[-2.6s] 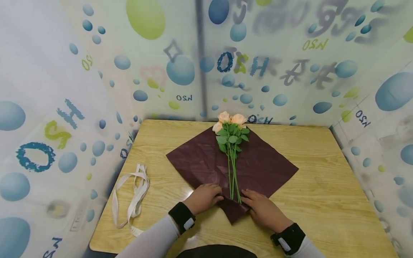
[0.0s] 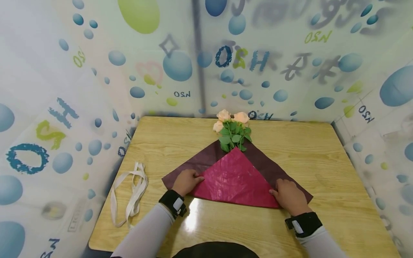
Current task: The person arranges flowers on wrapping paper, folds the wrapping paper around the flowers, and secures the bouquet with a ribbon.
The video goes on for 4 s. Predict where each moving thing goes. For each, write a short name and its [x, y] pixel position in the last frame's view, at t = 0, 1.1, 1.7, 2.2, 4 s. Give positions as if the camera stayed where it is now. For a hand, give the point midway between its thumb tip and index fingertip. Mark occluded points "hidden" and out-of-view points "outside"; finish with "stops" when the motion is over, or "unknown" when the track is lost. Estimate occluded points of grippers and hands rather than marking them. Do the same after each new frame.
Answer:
left hand: [206, 180] [206, 180] [206, 180] [222, 177] [187, 185]
right hand: [276, 191] [263, 193] [292, 196] [293, 197] [281, 195]

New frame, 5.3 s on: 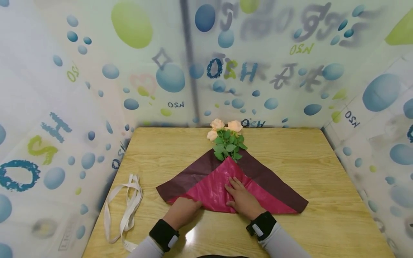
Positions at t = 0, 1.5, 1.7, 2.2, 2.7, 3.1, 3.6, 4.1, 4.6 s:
maroon and magenta wrapping paper: [230, 184] [246, 182] stops
left hand: [203, 208] [247, 182] [250, 185] [254, 195] [252, 198] stops
right hand: [231, 195] [247, 200] [249, 205] [255, 207] [272, 206] [265, 195] [260, 194] [288, 192] [258, 199]

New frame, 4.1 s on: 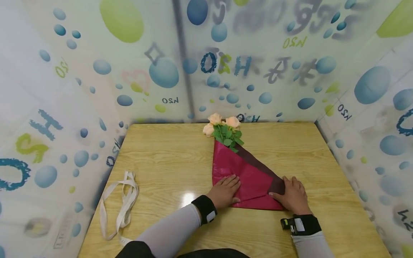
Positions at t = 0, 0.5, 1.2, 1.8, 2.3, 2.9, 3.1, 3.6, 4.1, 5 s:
right hand: [282, 186] [253, 193] [263, 194] [271, 195] [266, 193] [244, 200] stops

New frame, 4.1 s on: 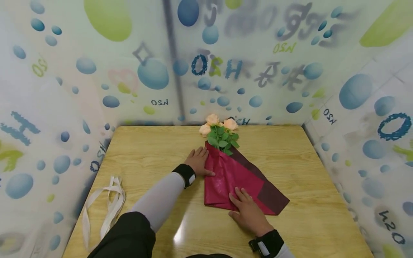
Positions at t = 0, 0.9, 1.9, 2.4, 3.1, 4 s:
bunch of peach roses: [221, 138] [221, 138] [221, 138] [221, 138] [217, 140] [213, 141]
left hand: [217, 163] [220, 188] [233, 198] [233, 197] [232, 202] [233, 202]
right hand: [234, 204] [235, 204] [272, 196] unknown

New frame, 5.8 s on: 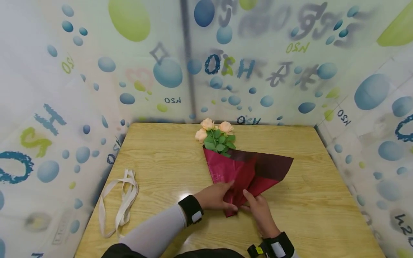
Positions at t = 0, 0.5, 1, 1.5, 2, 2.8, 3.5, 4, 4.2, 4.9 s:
maroon and magenta wrapping paper: [239, 176] [221, 174] [211, 169] [209, 169] [206, 169] [208, 168] stops
left hand: [241, 195] [227, 184] [212, 180] [207, 180] [188, 167] [224, 184] [224, 183] unknown
right hand: [248, 189] [236, 187] [222, 189] [216, 188] [215, 189] [219, 191] [226, 171] [232, 154] [231, 155] [230, 173]

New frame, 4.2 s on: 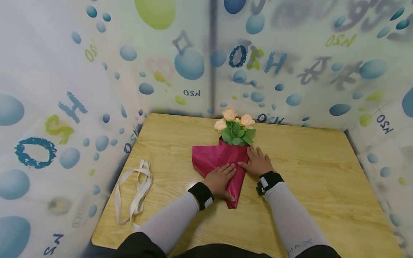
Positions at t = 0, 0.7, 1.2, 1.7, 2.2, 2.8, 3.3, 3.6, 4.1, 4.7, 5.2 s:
left hand: [241, 184] [241, 186] [240, 186] [240, 185] [239, 185] [214, 166] [200, 156] [216, 164] [230, 180] stops
right hand: [249, 155] [247, 175] [237, 190] [236, 190] [236, 191] [236, 192] [236, 192] [236, 192] [234, 184] [226, 163] [221, 157]

